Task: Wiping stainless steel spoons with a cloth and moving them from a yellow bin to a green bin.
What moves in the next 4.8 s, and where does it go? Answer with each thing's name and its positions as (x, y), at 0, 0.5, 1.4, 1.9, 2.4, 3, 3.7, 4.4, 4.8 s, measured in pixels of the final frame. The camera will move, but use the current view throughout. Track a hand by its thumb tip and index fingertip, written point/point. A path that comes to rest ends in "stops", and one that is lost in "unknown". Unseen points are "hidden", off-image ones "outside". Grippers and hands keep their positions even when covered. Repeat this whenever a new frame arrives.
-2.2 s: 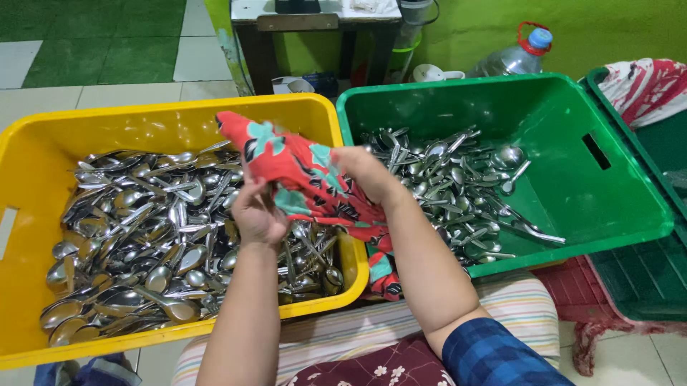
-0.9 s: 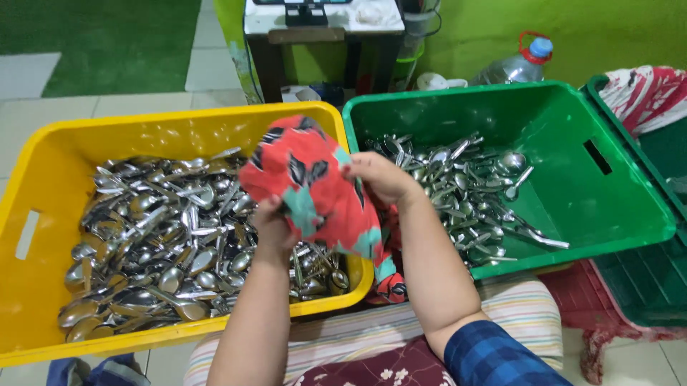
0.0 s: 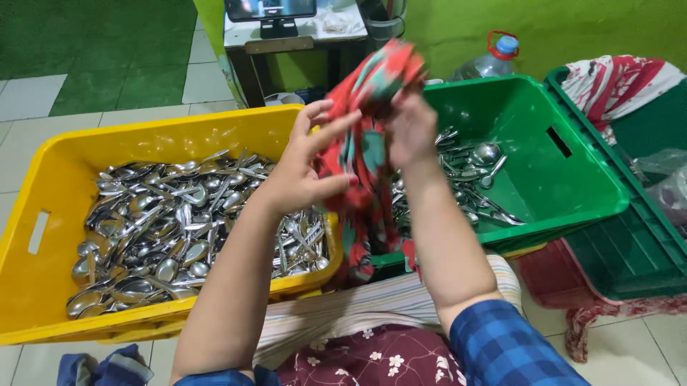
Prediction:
red floral cloth: (363, 139) (361, 194) (322, 193) (347, 146) (402, 120) (411, 128) (399, 140) (383, 146) (341, 156)
left hand: (354, 184)/(356, 118) (339, 170)/(341, 168) (270, 150)/(285, 150) (264, 102)/(240, 100) (335, 168)/(345, 144) (365, 172)/(372, 169) (359, 144)/(365, 142) (275, 127)/(313, 154) (160, 133)/(177, 113)
right hand: (402, 97)/(391, 63) (360, 169)/(353, 163) (336, 208)/(324, 186) (396, 39)/(412, 27) (427, 29)/(435, 24) (411, 106)/(413, 92) (385, 90)/(375, 66) (504, 82)/(498, 11) (437, 118)/(436, 80)

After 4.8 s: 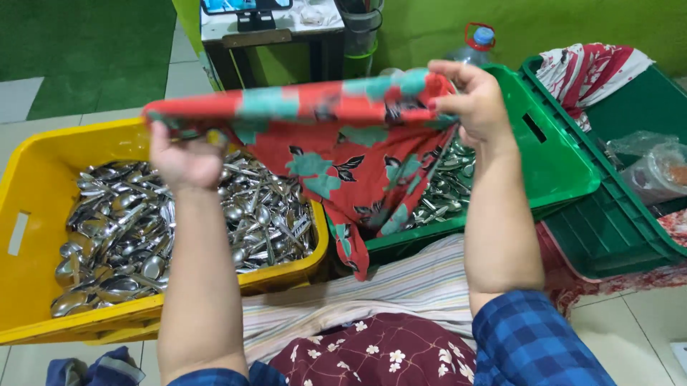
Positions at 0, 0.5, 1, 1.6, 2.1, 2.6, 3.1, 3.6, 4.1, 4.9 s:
red floral cloth: (338, 145) (367, 142) (302, 178) (425, 104) (347, 149) (335, 138) (335, 149) (328, 151) (326, 151) (322, 146)
left hand: (155, 123)/(172, 103) (204, 122)/(151, 73) (148, 115)/(149, 125) (333, 177)/(336, 142) (338, 201)/(317, 138) (321, 206)/(319, 186) (249, 203)/(243, 201) (250, 236)/(244, 232) (273, 224)/(262, 222) (266, 238)/(262, 230)
right hand: (434, 104)/(433, 65) (502, 50)/(495, 53) (430, 212)/(413, 210) (477, 159)/(474, 66) (332, 153)/(328, 136) (320, 135)/(325, 123) (326, 148)/(332, 133) (323, 145)/(328, 133) (315, 152)/(323, 137) (308, 145)/(316, 134)

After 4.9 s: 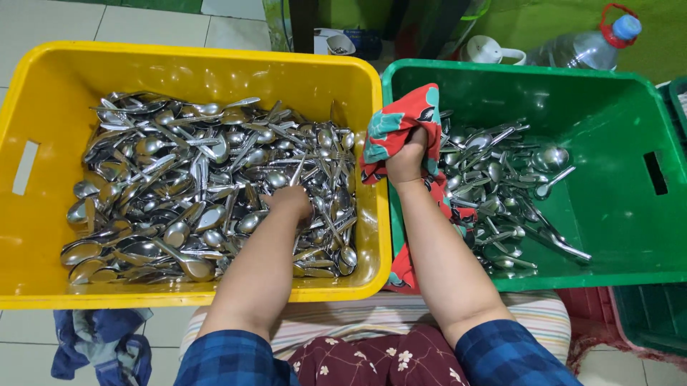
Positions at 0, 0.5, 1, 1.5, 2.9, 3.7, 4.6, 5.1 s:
handful of steel spoons: hidden (260, 171) (270, 172) (271, 168) (262, 139) (263, 128) (296, 169) (303, 176)
left hand: (304, 212)/(300, 200) (263, 171)/(257, 169) (287, 186)/(267, 171) (286, 179)/(266, 165) (266, 141)/(258, 131) (271, 129)/(262, 124) (295, 178)/(289, 163) (309, 189)/(294, 174)

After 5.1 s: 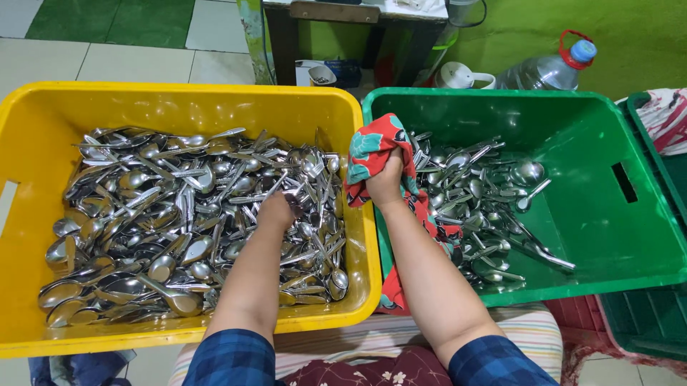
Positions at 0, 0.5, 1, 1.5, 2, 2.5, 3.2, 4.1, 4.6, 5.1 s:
handful of steel spoons: (290, 202) (306, 190) (250, 156) (286, 214) (304, 205) (330, 208) (246, 217) (243, 181) (282, 221) (293, 230)
left hand: (297, 214)/(281, 200) (312, 198)/(305, 187) (262, 159)/(257, 150) (291, 234)/(287, 221) (301, 219)/(307, 210) (331, 225)/(337, 218) (253, 205)/(245, 222) (255, 187)/(244, 177) (284, 239)/(284, 227) (294, 249)/(293, 241)

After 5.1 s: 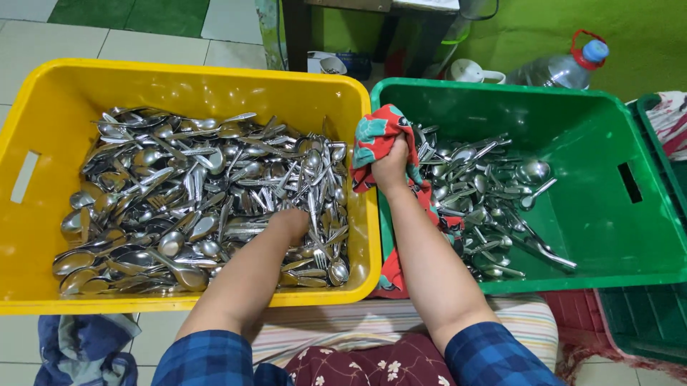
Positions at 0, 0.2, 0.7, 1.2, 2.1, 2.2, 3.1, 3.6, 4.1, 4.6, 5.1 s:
handful of steel spoons: (299, 218) (304, 218) (302, 211) (269, 159) (299, 214) stops
left hand: (300, 236)/(299, 229) (304, 239)/(305, 220) (302, 228)/(303, 208) (284, 166)/(284, 144) (301, 224)/(296, 215) (301, 228)/(295, 215) (314, 220)/(304, 210) (311, 225)/(300, 214) (317, 217)/(302, 213) (313, 218)/(300, 212) (309, 225)/(296, 214)

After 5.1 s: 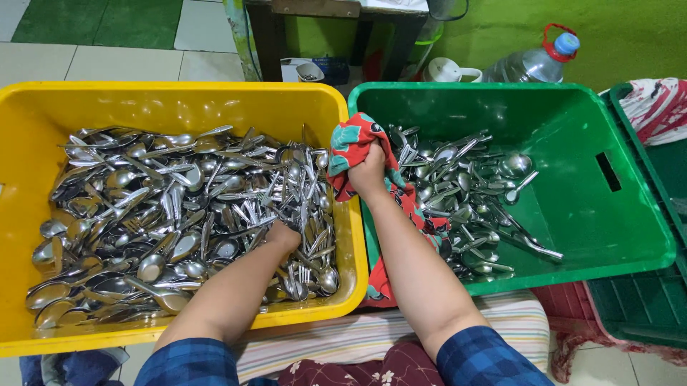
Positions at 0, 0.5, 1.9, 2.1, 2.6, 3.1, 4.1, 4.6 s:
handful of steel spoons: (290, 225) (291, 222) (277, 204) (281, 213) (287, 199) (223, 189) (248, 174) (258, 181)
left hand: (297, 238)/(283, 226) (299, 228)/(290, 220) (286, 208)/(279, 198) (283, 224)/(271, 213) (292, 212)/(288, 197) (238, 192)/(224, 189) (259, 182)/(251, 176) (266, 189)/(261, 183)

